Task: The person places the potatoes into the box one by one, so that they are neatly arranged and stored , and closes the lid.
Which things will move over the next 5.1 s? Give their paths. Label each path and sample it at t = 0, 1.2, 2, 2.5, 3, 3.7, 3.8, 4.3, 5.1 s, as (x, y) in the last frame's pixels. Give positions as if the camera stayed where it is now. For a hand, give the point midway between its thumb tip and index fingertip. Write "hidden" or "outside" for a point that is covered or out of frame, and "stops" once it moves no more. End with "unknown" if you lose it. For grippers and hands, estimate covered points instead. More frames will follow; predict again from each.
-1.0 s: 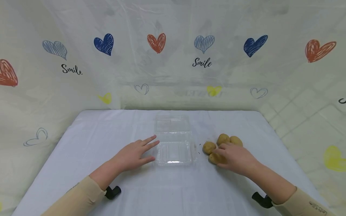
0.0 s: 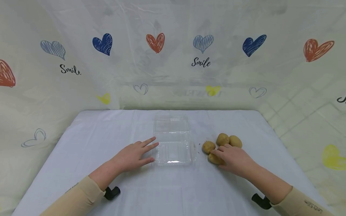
long oval potato: (216, 158) (216, 152) (196, 144) (181, 146) (175, 153) (174, 154) (172, 155) (165, 157) (165, 157)
right hand: (221, 161) (220, 154) (198, 145) (183, 148) (178, 154) (178, 155) (176, 155) (169, 158) (170, 155)

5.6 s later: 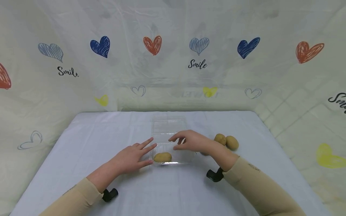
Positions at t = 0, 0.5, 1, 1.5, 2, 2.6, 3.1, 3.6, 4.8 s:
small round potato: (206, 147) (206, 147) (206, 147) (206, 148) (206, 149) (205, 148) (206, 144) (200, 138) (168, 144)
right hand: (176, 146) (197, 143) (210, 144) (208, 150) (208, 150) (208, 150) (208, 146) (203, 140) (169, 147)

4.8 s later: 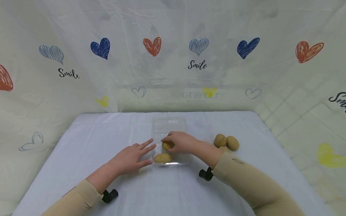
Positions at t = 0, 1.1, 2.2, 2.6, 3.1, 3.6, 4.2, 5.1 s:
small round potato: (168, 145) (167, 148) (160, 148) stops
right hand: (169, 147) (173, 147) (166, 147) (168, 145) (172, 139) (186, 135) (210, 133) (225, 145)

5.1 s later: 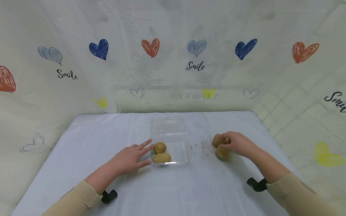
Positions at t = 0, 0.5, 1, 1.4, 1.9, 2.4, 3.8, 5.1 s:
plump brown potato: (222, 153) (222, 153) (220, 153) (221, 153) (220, 153) (217, 147) (178, 141) (173, 147)
right hand: (223, 145) (226, 152) (223, 154) (223, 155) (223, 154) (219, 148) (180, 142) (176, 148)

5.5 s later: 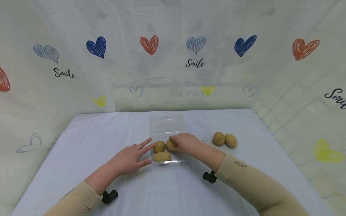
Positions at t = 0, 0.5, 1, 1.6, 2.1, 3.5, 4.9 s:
smooth oval potato: (231, 141) (231, 141) (231, 141) (231, 141) (231, 141) (231, 141) (234, 135)
right hand: (175, 146) (175, 145) (176, 146) (180, 141) (191, 137) (233, 140) (237, 135)

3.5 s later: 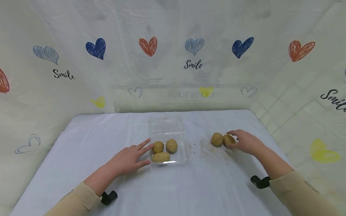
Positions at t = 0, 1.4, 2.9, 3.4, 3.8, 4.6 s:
smooth oval potato: (229, 141) (232, 135) (186, 145) (179, 151) (178, 153) (178, 155)
right hand: (232, 141) (235, 136) (188, 147) (183, 153) (182, 155) (183, 156)

